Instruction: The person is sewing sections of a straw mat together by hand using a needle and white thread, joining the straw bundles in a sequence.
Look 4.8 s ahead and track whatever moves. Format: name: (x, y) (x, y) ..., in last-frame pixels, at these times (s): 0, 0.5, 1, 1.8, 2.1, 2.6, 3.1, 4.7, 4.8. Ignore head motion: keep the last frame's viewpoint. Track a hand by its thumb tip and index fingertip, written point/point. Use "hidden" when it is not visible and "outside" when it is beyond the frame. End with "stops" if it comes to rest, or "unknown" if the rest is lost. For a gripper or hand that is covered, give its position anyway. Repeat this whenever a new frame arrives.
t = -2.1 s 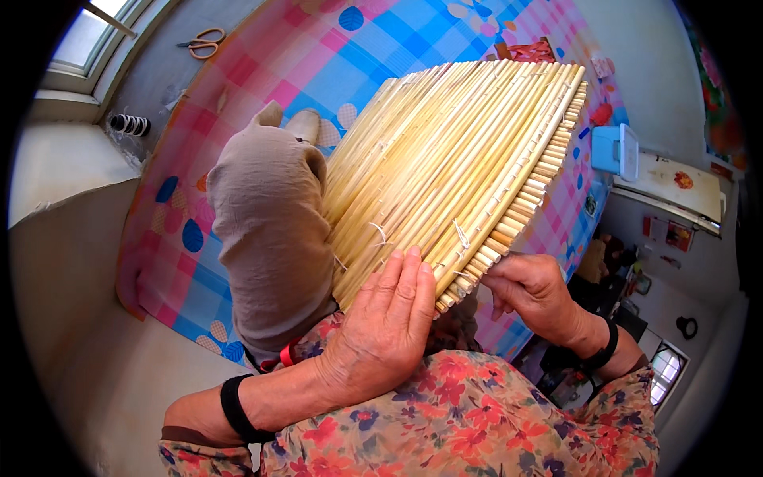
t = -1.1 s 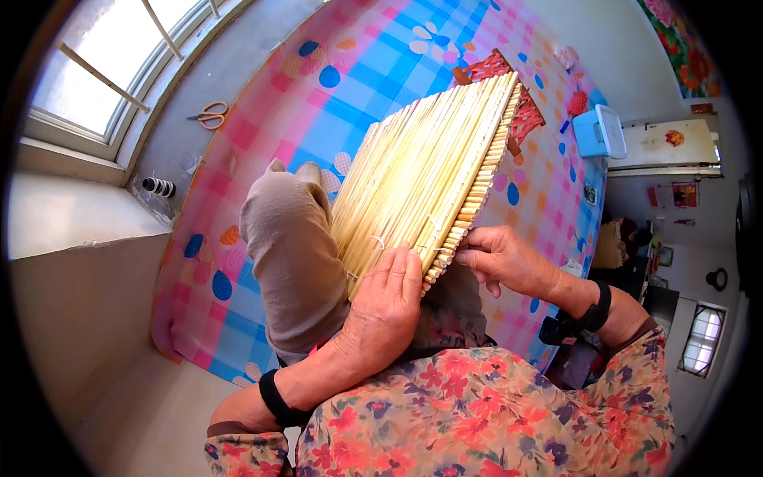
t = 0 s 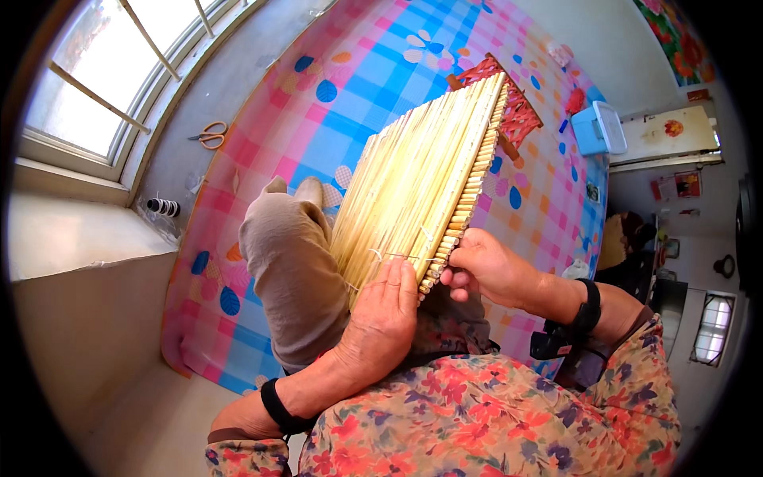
straw mat: (417, 185) (441, 196) (528, 245) (487, 228) (486, 224) (487, 226) (488, 214) stops
needle with white thread: hidden (471, 266) (471, 266) (471, 266) (461, 275) (549, 279) stops
left hand: (400, 300)/(406, 263) (400, 284)/(409, 260) (418, 274)/(447, 251) (423, 253)/(413, 235) (426, 250)/(415, 237) (418, 246)/(415, 234) (417, 240)/(414, 227) (405, 232)/(412, 195) (378, 228)/(385, 179)
right hand: (444, 256)/(425, 262) (481, 167)/(451, 185) (536, 235)/(511, 232) (503, 243)/(473, 238) (458, 293)/(449, 266) (472, 290)/(468, 270) (450, 255)/(452, 223) (442, 236)/(448, 218) (438, 239)/(445, 221)

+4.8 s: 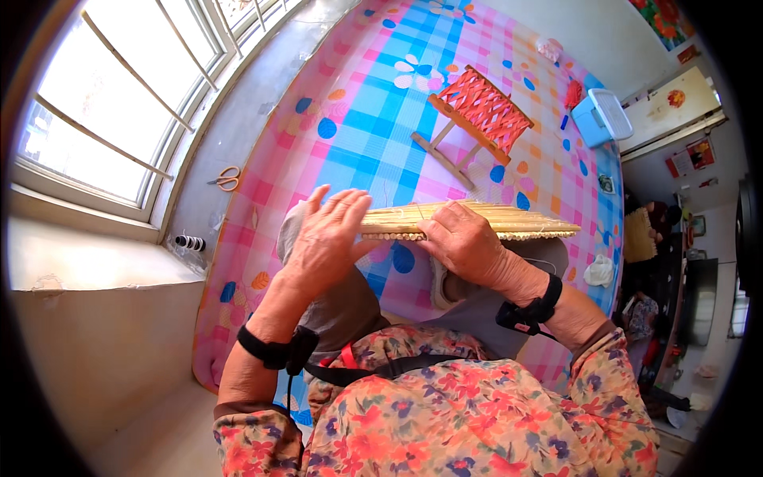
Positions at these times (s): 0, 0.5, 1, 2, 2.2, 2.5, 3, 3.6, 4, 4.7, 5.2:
straw mat: (471, 219) (476, 221) (452, 222) (444, 220) (439, 219) (436, 216) (452, 216) (449, 206) (457, 206) (465, 210) (434, 228)
needle with white thread: (541, 267) (541, 267) (541, 267) (411, 232) (408, 227) (403, 212) (488, 137) (452, 156) (407, 219) stops
left hand: (371, 241)/(369, 197) (412, 240)/(406, 213) (408, 249)/(399, 237) (399, 261)/(405, 243) (399, 258)/(405, 240) (396, 246)/(402, 226) (395, 223)/(395, 205) (400, 199)/(394, 181) (395, 194)/(389, 176) (398, 195)/(392, 180) (381, 246)/(381, 227)
right hand: (425, 244)/(427, 227) (423, 240)/(425, 217) (458, 232)/(453, 223) (417, 239)/(421, 244) (415, 237)/(419, 241) (400, 205)/(410, 214) (546, 17)/(545, 24) (483, 123)/(478, 121) (421, 245)/(415, 224) (398, 278)/(389, 251) (455, 268)/(439, 252)

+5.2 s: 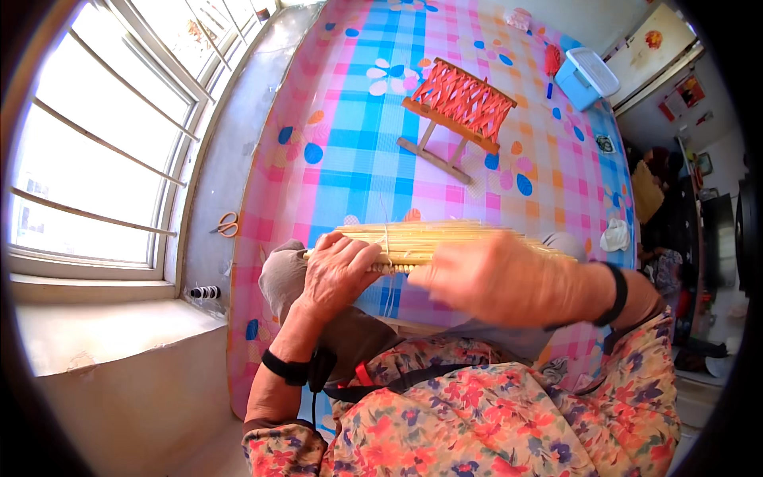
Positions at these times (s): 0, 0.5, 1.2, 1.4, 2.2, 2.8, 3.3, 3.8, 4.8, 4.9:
straw mat: (429, 243) (429, 262) (427, 254) (429, 253) (423, 263) (424, 257) (427, 253) (431, 254) (435, 271) (433, 271)
needle with white thread: (389, 253) (383, 233) (406, 199) (418, 212) (398, 267) (387, 230) (393, 242) (466, 226) (528, 229) (530, 227)
left hand: (381, 271)/(376, 254) (379, 295)/(379, 278) (373, 285)/(379, 270) (376, 288)/(386, 271) (374, 295)/(376, 278) (378, 300)/(390, 285) (382, 300)/(392, 287) (366, 294)/(369, 277) (361, 303)/(356, 280) (361, 304)/(353, 280)
right hand: (448, 291)/(429, 278) (395, 276)/(398, 269) (431, 137)/(424, 132) (444, 149)/(435, 149) (404, 256)/(404, 252) (391, 195)/(389, 220) (380, 191)/(388, 211) (540, 169)/(540, 169) (673, 169)/(672, 172) (678, 165)/(676, 167)

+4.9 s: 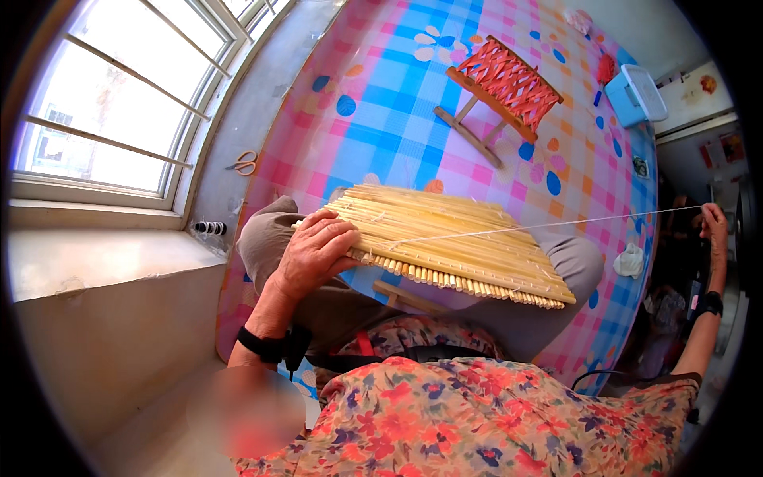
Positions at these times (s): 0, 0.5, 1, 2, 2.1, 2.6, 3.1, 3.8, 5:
straw mat: (439, 243) (432, 239) (430, 238) (418, 242) (416, 242) (416, 235) (402, 231) (391, 232) (387, 228)
needle with white thread: (546, 224) (556, 214) (517, 165) (352, 213) (346, 206) (391, 213) (395, 232) (389, 233) (351, 217)
left hand: (359, 263)/(355, 236) (358, 265)/(357, 243) (351, 264)/(350, 242) (367, 264)/(369, 237) (365, 265)/(367, 239) (364, 278)/(347, 248) (358, 283)/(346, 262) (360, 286)/(348, 264) (362, 249)/(351, 221)
right hand: (704, 206)/(702, 208) (717, 172)/(716, 171) (618, 101)/(617, 98) (347, 209)/(349, 196) (338, 208)/(338, 198) (403, 203)/(391, 200) (398, 262)/(390, 258) (400, 258)/(410, 256) (420, 219)/(386, 177)

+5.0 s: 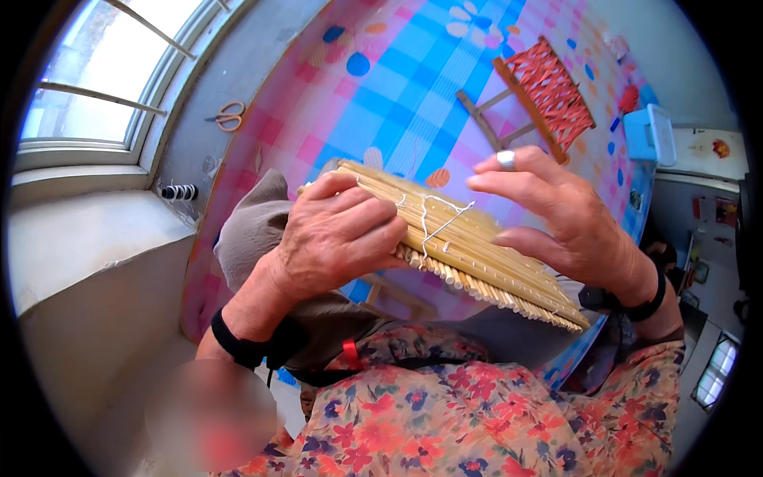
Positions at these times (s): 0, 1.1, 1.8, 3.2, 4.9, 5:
straw mat: (444, 241) (525, 301) (386, 259) (354, 271) (357, 288) (356, 286)
needle with white thread: (434, 227) (434, 227) (434, 227) (348, 281) (412, 235) (412, 226)
left hand: (403, 260)/(398, 225) (617, 241)/(598, 173) (346, 253)/(356, 216) (325, 306)/(322, 271) (358, 259)/(353, 241) (362, 257)/(354, 241)
right hand: (498, 243)/(473, 182) (596, 342)/(608, 299) (439, 334)/(446, 292) (394, 294)/(372, 293) (440, 229)/(409, 231) (435, 229)/(401, 230)

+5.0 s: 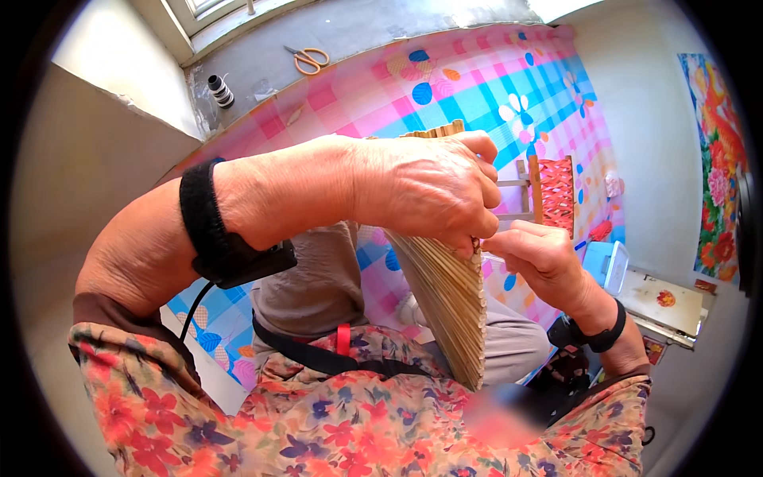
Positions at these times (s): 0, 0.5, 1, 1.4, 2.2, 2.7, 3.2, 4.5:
straw mat: (441, 272) (457, 259) (456, 260) (464, 261) (469, 288) (537, 271) (592, 287) (533, 287)
needle with white thread: (480, 246) (493, 238) (504, 231) hidden hidden hidden hidden (496, 287)
left hand: (459, 251)/(464, 236) (518, 234)/(501, 217) (480, 237)/(483, 212) (476, 245)/(482, 220) (466, 239)/(478, 214) (579, 224)/(574, 198) (618, 209)/(592, 180) (507, 260)/(496, 248)
right hand: (500, 255)/(485, 245) (523, 232)/(515, 222) (511, 234)/(510, 227) (499, 242)/(499, 232) (552, 256)/(556, 238) (579, 368)/(586, 366) (606, 276)/(618, 272) (556, 339)/(547, 343)

